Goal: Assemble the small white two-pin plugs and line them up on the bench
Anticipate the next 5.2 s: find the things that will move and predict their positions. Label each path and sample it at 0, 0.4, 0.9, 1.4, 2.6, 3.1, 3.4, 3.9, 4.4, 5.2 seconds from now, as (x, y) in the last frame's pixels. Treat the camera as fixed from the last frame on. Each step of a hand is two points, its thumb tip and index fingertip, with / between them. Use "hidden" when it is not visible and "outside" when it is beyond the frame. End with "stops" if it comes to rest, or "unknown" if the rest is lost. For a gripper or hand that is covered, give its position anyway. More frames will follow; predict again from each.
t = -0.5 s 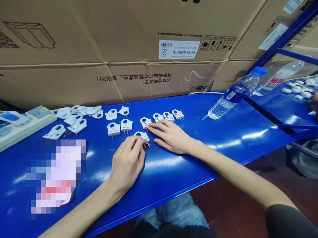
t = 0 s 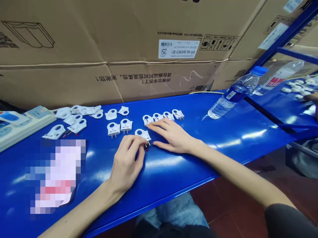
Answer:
white two-pin plug: (143, 136) (150, 138) (155, 140) stops
left hand: (141, 145)/(147, 144) (146, 149)/(154, 146) (146, 149)/(147, 144) (147, 149)/(148, 146) (146, 144)/(148, 140) (143, 141)/(144, 143) (142, 139)/(142, 144) (144, 140)/(143, 140) (142, 142)/(143, 137) (143, 142)/(145, 140)
right hand: (153, 144)/(145, 127) (155, 146)/(145, 131) (160, 146)/(151, 134) stops

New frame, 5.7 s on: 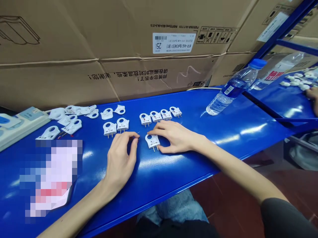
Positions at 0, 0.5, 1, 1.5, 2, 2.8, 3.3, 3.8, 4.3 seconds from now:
tiny red LED with leads: (139, 136) (140, 140) (142, 140) (146, 141) (147, 141) (148, 136) (146, 139) (148, 142) hidden
left hand: (136, 139)/(139, 137) (139, 139)/(139, 136) (141, 137)/(141, 137) (145, 140)/(143, 137) (146, 142)/(145, 140) (142, 140)/(143, 136) (143, 141)/(145, 140) (145, 142)/(145, 144) (145, 143)/(145, 145)
right hand: (157, 146)/(148, 135) (158, 146)/(148, 134) (154, 147)/(147, 135) (147, 145)/(148, 138) (149, 143)/(150, 142) (151, 135)/(151, 135) (149, 141)/(149, 139) (154, 156)/(145, 132) (152, 155)/(143, 134)

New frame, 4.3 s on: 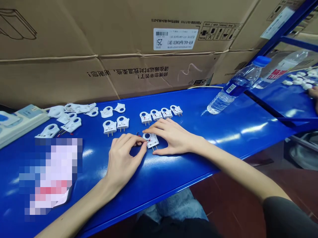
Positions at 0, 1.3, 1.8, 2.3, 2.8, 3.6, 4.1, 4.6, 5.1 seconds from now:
white two-pin plug: (152, 140) (148, 123) (134, 120) stops
white two-pin plug: (122, 122) (122, 122) (122, 122) (122, 122) (121, 123) (139, 115) (151, 136) (149, 138) (149, 142)
left hand: (145, 142)/(146, 144) (140, 142)/(141, 137) (140, 143)/(142, 145) (139, 144)/(142, 146) (140, 144)/(141, 147) (138, 143)/(139, 144) (137, 139)/(141, 138) (144, 141)/(145, 141) (141, 138)/(143, 138)
right hand: (153, 153)/(144, 133) (147, 135)/(145, 121) (132, 129)/(131, 118) (133, 130)/(132, 119) (124, 131)/(117, 116) (139, 129)/(132, 110) (152, 149)/(143, 127) (152, 150)/(140, 127) (151, 154)/(138, 133)

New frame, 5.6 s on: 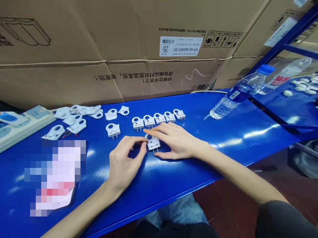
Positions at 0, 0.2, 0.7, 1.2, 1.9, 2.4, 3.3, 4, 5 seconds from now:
white two-pin plug: (153, 142) (153, 143) (152, 145) (152, 146) (152, 142) (150, 141) (127, 124) (123, 125) (123, 125)
white two-pin plug: (113, 130) (113, 130) (113, 130) (113, 130) (113, 130) (113, 130) (112, 131) (110, 120) (155, 139)
left hand: (145, 143)/(148, 141) (145, 143)/(148, 142) (144, 142)/(147, 141) (144, 144)/(148, 143) (142, 142)/(146, 140) (141, 143)/(145, 142) (111, 136)/(108, 134) (107, 130)/(108, 124) (146, 147)/(145, 139)
right hand: (155, 154)/(144, 132) (154, 154)/(144, 132) (153, 155)/(142, 133) (152, 156)/(142, 136) (152, 157)/(145, 132) (151, 154)/(146, 133) (127, 136)/(125, 117) (127, 135)/(122, 110) (153, 155)/(150, 132)

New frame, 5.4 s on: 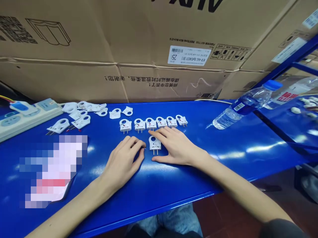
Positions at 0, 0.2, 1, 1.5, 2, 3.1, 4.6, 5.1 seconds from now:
white two-pin plug: (155, 143) (155, 144) (150, 148) (151, 145) (151, 145) (150, 147) (150, 144) (149, 143)
tiny red LED with leads: (143, 149) (144, 149) (146, 147) (147, 146) (149, 146) (147, 144) (147, 143) hidden
right hand: (151, 160)/(148, 133) (150, 160)/(148, 133) (146, 165)/(144, 138) (147, 159)/(145, 136) (148, 158)/(145, 135) (147, 159)/(144, 137) (145, 157)/(146, 134) (145, 160)/(146, 135)

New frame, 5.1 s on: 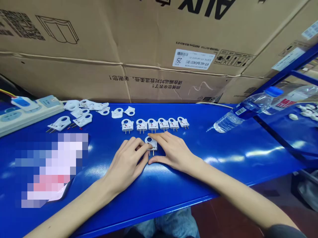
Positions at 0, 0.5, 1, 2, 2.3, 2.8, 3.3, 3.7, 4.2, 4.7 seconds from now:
white two-pin plug: (151, 143) (142, 143) (111, 137) (109, 128) stops
left hand: (148, 151)/(152, 150) (143, 149)/(141, 152) (112, 145)/(108, 146) (147, 172)/(144, 149) (149, 177)/(143, 154) (149, 176)/(143, 154) (135, 170)/(130, 148) (102, 172)/(118, 150) (137, 178)/(130, 152) (150, 171)/(149, 147)
right hand: (146, 161)/(148, 136) (153, 148)/(149, 139) (154, 149)/(149, 139) (156, 171)/(160, 148) (155, 174)/(158, 150) (159, 171)/(164, 146) (191, 155)/(177, 142) (193, 155)/(176, 144) (158, 173)/(161, 148) (156, 177)/(157, 151)

